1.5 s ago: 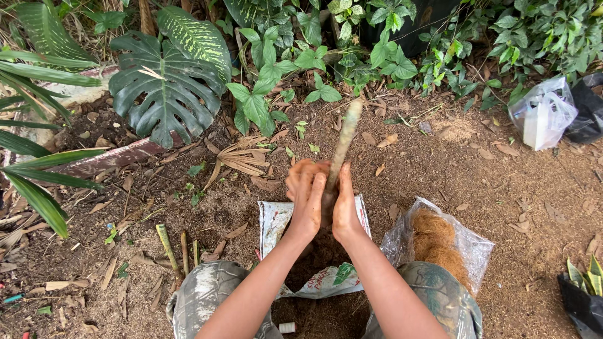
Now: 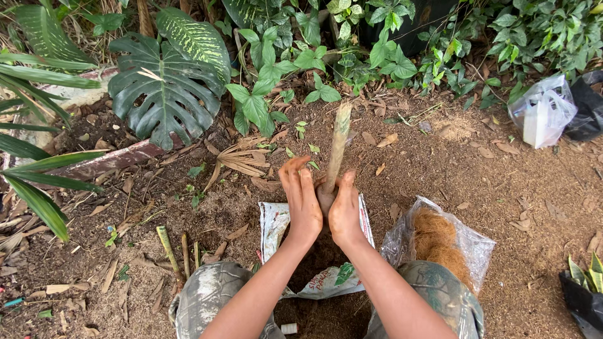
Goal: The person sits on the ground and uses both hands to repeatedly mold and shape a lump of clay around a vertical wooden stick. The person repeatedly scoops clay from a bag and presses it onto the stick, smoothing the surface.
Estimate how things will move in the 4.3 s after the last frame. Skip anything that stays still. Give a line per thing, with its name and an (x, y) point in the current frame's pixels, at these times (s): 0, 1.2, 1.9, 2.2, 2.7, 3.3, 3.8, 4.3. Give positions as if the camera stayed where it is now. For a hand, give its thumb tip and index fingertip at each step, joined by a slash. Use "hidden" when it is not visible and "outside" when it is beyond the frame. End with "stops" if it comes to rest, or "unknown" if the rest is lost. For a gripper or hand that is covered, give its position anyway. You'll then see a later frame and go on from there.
stick with brown clay ball on its end: (332, 175) (320, 166) (324, 164) (319, 166) (313, 161) (312, 162) (324, 159) (327, 162)
left hand: (304, 169)/(309, 156) (289, 157)/(299, 153) (303, 158)/(328, 180) (296, 157)/(328, 172) (294, 158)/(324, 174) (289, 160)/(317, 174) (308, 160)/(327, 180) (304, 159)/(331, 173)
right hand: (350, 172)/(320, 188) (315, 226)/(310, 175) (323, 221)/(319, 168) (318, 221)/(314, 171) (318, 225)/(311, 170) (316, 228)/(312, 170) (325, 218)/(320, 169) (321, 216)/(317, 172)

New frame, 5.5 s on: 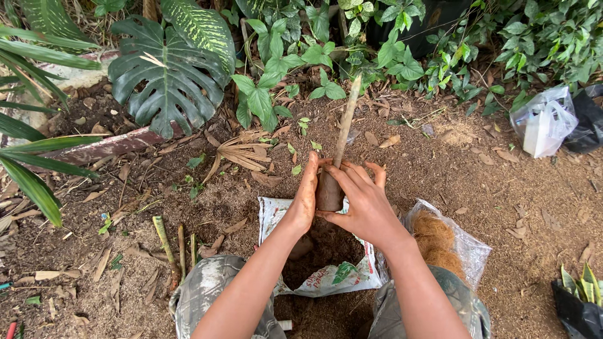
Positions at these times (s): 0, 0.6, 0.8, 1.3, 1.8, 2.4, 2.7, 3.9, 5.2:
stick with brown clay ball on its end: (337, 159) (328, 158) (335, 156) (332, 161) (327, 162) (315, 158) (321, 161) (325, 201) (321, 198)
left hand: (309, 157)/(333, 161) (310, 151)/(328, 167) (314, 150)/(324, 154) (311, 152)/(318, 152) (308, 151)/(335, 168) (298, 151)/(319, 171) (310, 170)/(333, 179) (312, 174)/(323, 187) (287, 172)/(302, 188)
right hand: (325, 219)/(331, 167) (319, 220)/(326, 169) (322, 214)/(329, 168) (330, 216)/(324, 169) (325, 218)/(323, 171) (329, 188)/(337, 152) (338, 185)/(334, 176) (353, 197)/(344, 181) (344, 192)/(339, 186)

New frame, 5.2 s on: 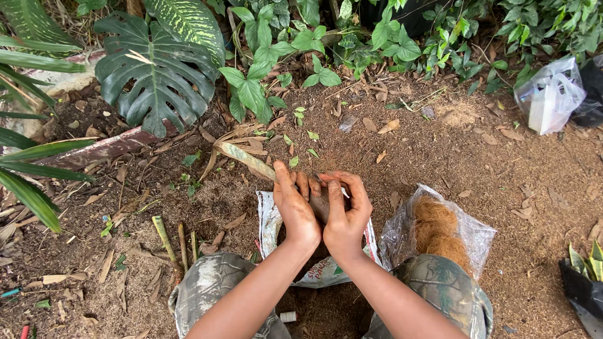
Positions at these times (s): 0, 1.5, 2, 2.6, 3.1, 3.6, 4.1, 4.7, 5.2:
stick with brown clay ball on its end: (313, 191) (320, 149) (314, 145) (317, 138) (322, 144) (318, 144) (299, 143) stops
left hand: (277, 166)/(293, 182) (316, 161)/(330, 156) (291, 150)/(320, 161) (297, 152)/(316, 145) (316, 169)/(319, 145) (308, 160)/(327, 147) (314, 165)/(318, 146) stops
right hand: (335, 184)/(331, 178) (343, 167)/(324, 162) (312, 213)/(318, 155) (310, 209)/(320, 151) (333, 173)/(337, 161) (352, 156)/(351, 159) (343, 166)/(345, 154) (334, 178)/(337, 173) (338, 170)/(340, 170)

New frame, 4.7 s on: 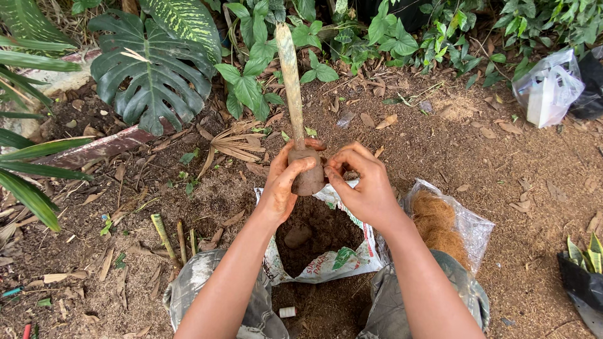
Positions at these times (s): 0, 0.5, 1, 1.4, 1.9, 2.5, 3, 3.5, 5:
stick with brown clay ball on its end: (300, 140) (299, 141) (288, 136) (295, 135) (295, 141) (297, 142) (298, 142) (295, 142) (314, 151)
left hand: (310, 161)/(313, 143) (307, 161)/(315, 144) (300, 152)/(305, 140) (299, 151)/(313, 139) (299, 155)/(313, 146) (299, 156)/(312, 149) (301, 155)/(312, 150) (300, 154)/(311, 149) (286, 143)/(318, 156)
right hand: (330, 174)/(333, 169) (334, 166)/(336, 166) (386, 143)/(390, 147) (360, 156)/(364, 133) (371, 148)/(371, 141) (391, 153)/(392, 105) (379, 151)/(376, 110) (364, 150)/(366, 121) (305, 216)/(296, 163)

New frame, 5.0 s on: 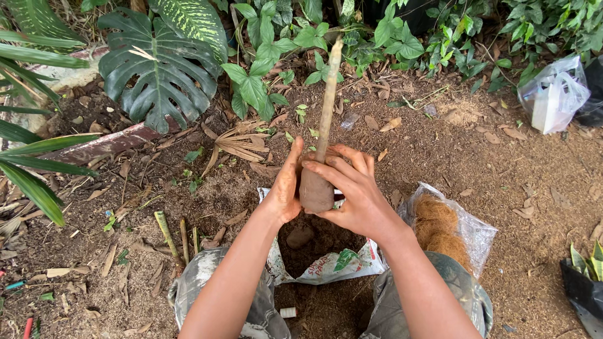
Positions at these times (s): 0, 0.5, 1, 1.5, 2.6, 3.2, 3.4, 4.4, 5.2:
stick with brown clay ball on its end: (321, 151) (330, 138) (342, 136) (335, 135) (309, 142) (305, 141) (307, 140) (318, 144) (308, 152)
left hand: (294, 142)/(324, 156) (299, 142)/(327, 148) (307, 149)/(338, 153) (325, 157)/(332, 146) (305, 155)/(324, 156) (302, 151)/(323, 152) (304, 149)/(323, 155) (291, 149)/(317, 145) (283, 145)/(319, 161)
right hand: (311, 214)/(304, 162) (316, 206)/(319, 154) (322, 202)/(329, 146) (325, 198)/(327, 145) (311, 213)/(316, 157) (316, 208)/(312, 158) (316, 206)/(311, 160) (312, 208)/(311, 156) (303, 223)/(304, 164)

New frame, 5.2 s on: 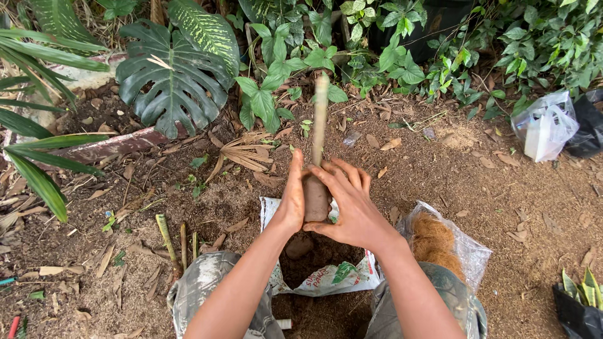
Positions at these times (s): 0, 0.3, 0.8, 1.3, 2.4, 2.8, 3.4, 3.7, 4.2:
stick with brown clay ball on its end: (317, 162) (327, 163) (329, 159) (333, 156) (335, 155) (343, 155) (345, 152) (323, 145) (338, 153)
left hand: (293, 154)/(325, 172) (303, 156)/(324, 169) (299, 157)/(319, 166) (301, 154)/(325, 165) (309, 161)/(329, 164) (338, 191)/(334, 161) (353, 199)/(348, 168) (318, 164)/(321, 151) (333, 187)/(330, 157)
right hand: (309, 229)/(313, 173) (311, 227)/(317, 172) (315, 223)/(319, 171) (316, 226)/(326, 170) (326, 216)/(333, 163) (326, 215)/(337, 160) (333, 217)/(349, 157) (358, 175)/(398, 126) (342, 181)/(357, 145)

